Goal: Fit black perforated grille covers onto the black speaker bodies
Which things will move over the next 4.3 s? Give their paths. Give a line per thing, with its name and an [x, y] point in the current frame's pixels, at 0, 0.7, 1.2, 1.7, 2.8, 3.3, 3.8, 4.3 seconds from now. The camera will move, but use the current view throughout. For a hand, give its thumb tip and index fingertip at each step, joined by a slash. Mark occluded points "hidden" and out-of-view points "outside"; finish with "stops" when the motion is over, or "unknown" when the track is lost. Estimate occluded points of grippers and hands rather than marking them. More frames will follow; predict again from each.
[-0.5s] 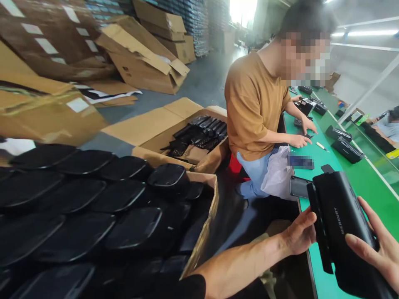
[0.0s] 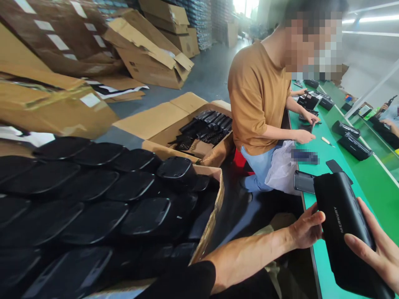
black perforated grille cover: [324, 233] hidden hidden hidden hidden hidden hidden [376, 247]
black speaker body: [346, 228] [357, 215] [393, 242] outside outside outside outside [395, 241]
left hand: [323, 217]/[336, 206] [333, 209]/[336, 197] [338, 212]/[361, 170] [342, 211]/[363, 219] [345, 219]/[351, 183] [344, 216]/[348, 180] [354, 219]/[351, 182] [359, 203]/[353, 202]
right hand: [346, 231]/[356, 201] [343, 247]/[386, 237] unknown

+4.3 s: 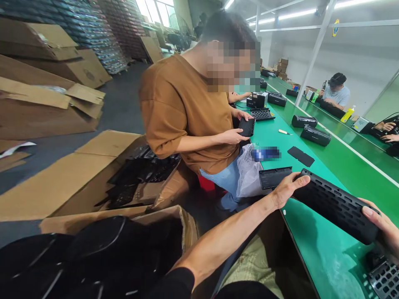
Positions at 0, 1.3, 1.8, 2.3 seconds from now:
left hand: [310, 179]/[311, 179] [191, 214]/[199, 218] outside/[103, 283] outside

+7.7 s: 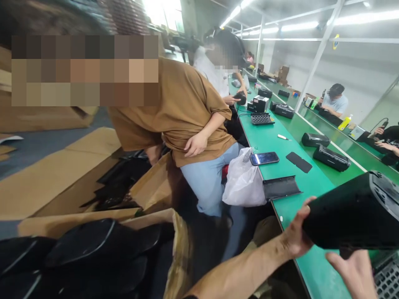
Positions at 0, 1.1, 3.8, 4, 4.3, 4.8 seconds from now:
black speaker body: [352, 212] [338, 227] hidden hidden hidden hidden
black perforated grille cover: [281, 188] [281, 188] [287, 199] [288, 206] [289, 221] [294, 226]
left hand: [307, 207]/[316, 195] [312, 216]/[309, 186] [287, 185]/[285, 190] [289, 190]/[286, 194] [288, 197]/[284, 205] [277, 204]/[283, 206]
right hand: [336, 243]/[354, 214] [362, 257]/[370, 233] unknown

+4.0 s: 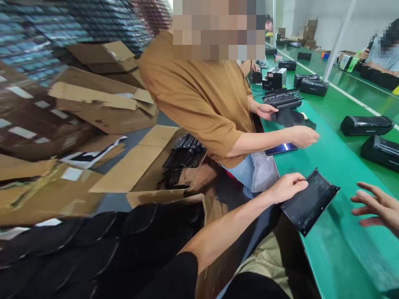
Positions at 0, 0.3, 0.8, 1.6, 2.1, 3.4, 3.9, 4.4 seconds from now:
black perforated grille cover: [310, 202] [309, 222] [314, 230] [313, 231] [316, 234] [315, 237] stops
left hand: [310, 185]/[307, 188] [307, 198]/[303, 202] [292, 203]/[302, 203] [289, 213]/[296, 210] [292, 216]/[299, 212] [291, 211]/[298, 213] [299, 213]/[295, 215] [299, 210]/[297, 214]
right hand: [349, 189]/[348, 186] [328, 200]/[325, 196] [333, 218]/[334, 206] [335, 246]/[333, 244] [334, 241]/[336, 237] [333, 247]/[335, 243] [333, 246]/[335, 241] [333, 244]/[335, 241]

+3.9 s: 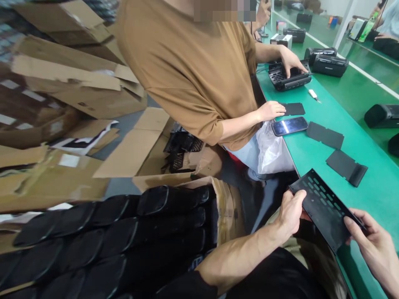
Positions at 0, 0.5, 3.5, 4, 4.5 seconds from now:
black speaker body: [394, 145] [394, 145] [365, 194] [391, 225] outside
left hand: [310, 189]/[305, 192] [310, 187]/[307, 190] [341, 192]/[338, 166] [342, 197]/[364, 149] [337, 190]/[360, 188]
right hand: [344, 217]/[342, 213] [343, 215]/[342, 213] [355, 225]/outside unknown

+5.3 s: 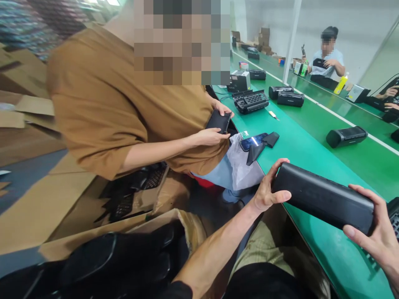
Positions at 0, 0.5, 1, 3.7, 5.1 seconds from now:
black mesh sheet: [256, 150] [256, 150] [256, 150] [266, 156] hidden
left hand: [290, 197]/[288, 161] [293, 195]/[291, 164] [295, 197]/[291, 163] [269, 164]/[263, 166] [331, 181]/[337, 159]
right hand: [342, 222]/[356, 190] [345, 215]/[352, 192] [340, 213]/[349, 191] [315, 174]/[313, 166] unknown

